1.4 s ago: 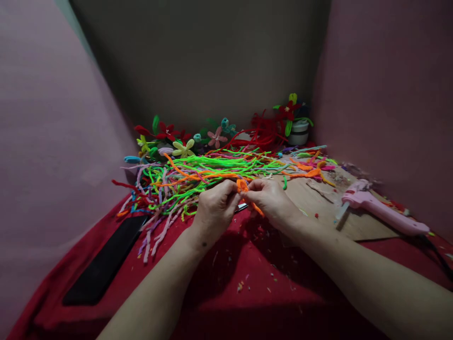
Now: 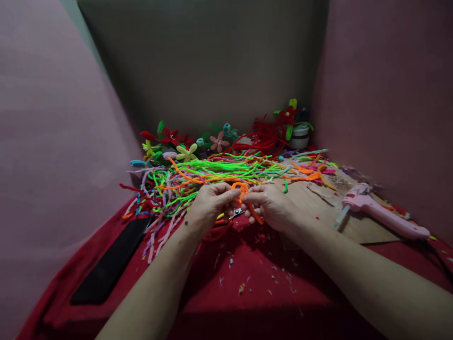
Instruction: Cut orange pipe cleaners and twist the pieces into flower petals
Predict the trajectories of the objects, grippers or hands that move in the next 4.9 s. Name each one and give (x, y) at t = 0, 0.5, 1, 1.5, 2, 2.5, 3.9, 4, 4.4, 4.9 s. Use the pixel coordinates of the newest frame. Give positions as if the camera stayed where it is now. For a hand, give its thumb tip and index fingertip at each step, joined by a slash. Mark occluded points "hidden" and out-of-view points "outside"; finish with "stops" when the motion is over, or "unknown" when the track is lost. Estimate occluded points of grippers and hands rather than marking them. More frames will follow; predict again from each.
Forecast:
left hand: (242, 192)/(236, 201) (250, 204)/(246, 197) (247, 204)/(247, 203) (247, 219)/(249, 211) (247, 202)/(246, 202) (241, 191)/(241, 195) (239, 200)/(242, 196) (238, 201)/(241, 197) (239, 200)/(244, 194) (239, 199)/(243, 194)
right hand: (242, 201)/(243, 202) (242, 196)/(244, 199) (244, 191)/(246, 192) (243, 191)/(247, 195) (245, 189)/(247, 194) (245, 189)/(243, 191) (247, 195)/(245, 202) (248, 194)/(246, 201) (247, 194)/(246, 201) (246, 191)/(246, 204)

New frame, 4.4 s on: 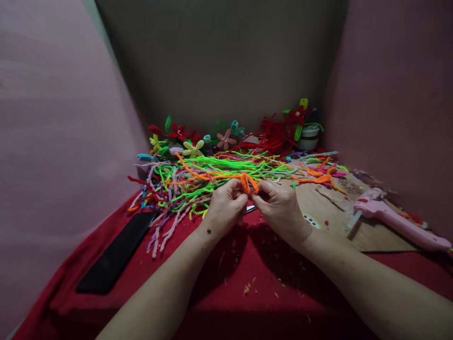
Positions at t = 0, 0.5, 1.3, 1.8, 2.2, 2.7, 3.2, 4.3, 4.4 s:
orange pipe cleaner petal: (247, 183) (245, 181) (250, 190) (251, 193) (251, 191) (254, 188) (247, 186) (246, 195) (246, 195)
left hand: (247, 198)/(252, 192) (247, 197)/(251, 192) (249, 197)/(249, 200) (251, 198)/(244, 204) (245, 196)/(242, 200) (242, 196)/(244, 199) (252, 190)/(251, 190) (252, 195)/(247, 194) (252, 195)/(247, 194)
right hand: (256, 193)/(254, 200) (255, 189)/(254, 203) (252, 186)/(252, 192) (249, 187)/(252, 194) (252, 186)/(254, 190) (254, 189)/(252, 186) (248, 192)/(254, 187) (249, 198)/(257, 190) (249, 198)/(256, 191)

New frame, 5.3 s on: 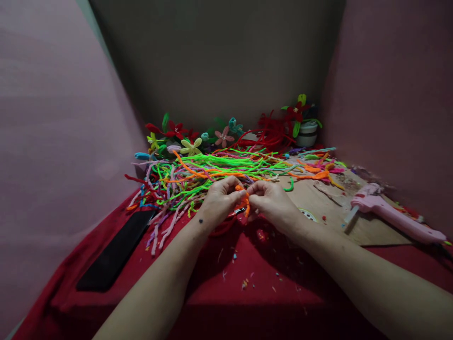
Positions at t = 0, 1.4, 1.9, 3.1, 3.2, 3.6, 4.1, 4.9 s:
orange pipe cleaner petal: (244, 197) (245, 195) (246, 192) (257, 179) (258, 178) (250, 183) stops
left hand: (248, 195)/(243, 194) (243, 188)/(243, 193) (250, 194)/(249, 199) (259, 201)/(257, 210) (257, 198)/(254, 208) (245, 187)/(244, 190) (242, 198)/(244, 201) (250, 194)/(244, 203)
right hand: (247, 200)/(246, 197) (244, 205)/(252, 212) (245, 207)/(247, 211) (250, 182)/(252, 187) (252, 182)/(255, 187) (248, 192)/(249, 195) (248, 194)/(250, 197) (249, 186)/(249, 192)

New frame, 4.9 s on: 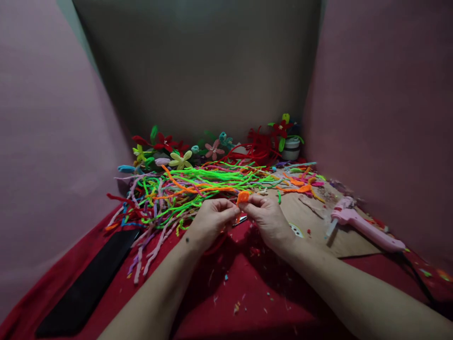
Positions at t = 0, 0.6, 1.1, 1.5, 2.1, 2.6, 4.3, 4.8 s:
long orange pipe cleaner: (197, 191) (197, 191) (197, 191) (197, 191) (197, 191) (197, 191) (197, 187) (206, 187)
left hand: (241, 210)/(236, 220) (235, 201)/(243, 207) (245, 214)/(243, 225) (247, 206)/(248, 217) (244, 206)/(242, 217) (243, 208)/(241, 217) (213, 189)/(215, 188) (203, 187)/(205, 188)
right hand: (240, 203)/(240, 209) (241, 204)/(237, 203) (242, 199)/(244, 201) (243, 194)/(247, 208) (244, 190)/(250, 205) (248, 191)/(248, 197) unknown

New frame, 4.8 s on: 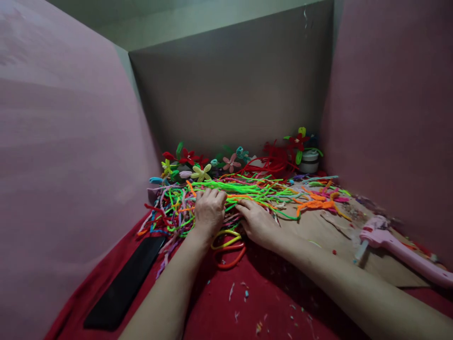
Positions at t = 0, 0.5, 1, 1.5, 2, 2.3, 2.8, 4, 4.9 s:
long orange pipe cleaner: (225, 199) (248, 177) (283, 195) (279, 192) (293, 190) (307, 201) (336, 209) (360, 211) (330, 202)
scissors with red and yellow handles: (232, 246) (232, 246) (232, 246) (232, 246) (232, 246) (232, 246) (232, 246) (252, 208) (253, 209)
left hand: (223, 200)/(225, 200) (227, 196)/(228, 194) (249, 219)/(254, 222) (242, 205)/(241, 213) (255, 214)/(253, 215) (256, 210)/(256, 213) (258, 212)/(256, 214) (243, 223)/(250, 209) (240, 224)/(244, 209)
right hand: (245, 220)/(233, 210) (246, 203)/(238, 197) (283, 178)/(281, 181) (304, 169)/(302, 172) (266, 193)/(266, 201) (261, 201)/(262, 202) (257, 208)/(259, 214) (278, 185)/(276, 188) (270, 191)/(272, 196)

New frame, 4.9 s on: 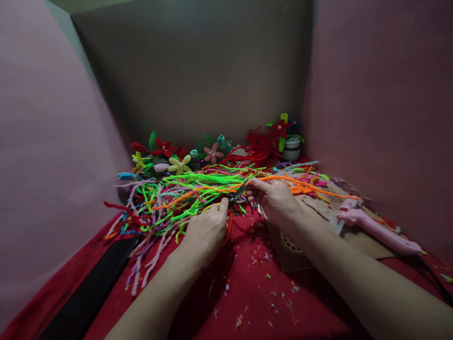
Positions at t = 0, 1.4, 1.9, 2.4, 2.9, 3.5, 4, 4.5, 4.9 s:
long orange pipe cleaner: (308, 185) (293, 189) (293, 187) (298, 184) (302, 184) (302, 183) (299, 182) (297, 182) (303, 180)
left hand: (220, 216)/(225, 200) (220, 220)/(223, 204) (222, 222)/(226, 210) (221, 219)/(224, 203) (220, 217)/(221, 203) (225, 224)/(227, 211) (226, 229)/(231, 209) (224, 224)/(228, 210) (222, 225)/(228, 216)
right hand: (251, 180)/(252, 185) (253, 190)/(254, 187) (252, 187)/(251, 186) (251, 182)/(252, 186) (252, 184)/(250, 186) (251, 186)/(251, 187) (250, 186)/(250, 188) (251, 186)/(251, 188) (257, 180)/(255, 182)

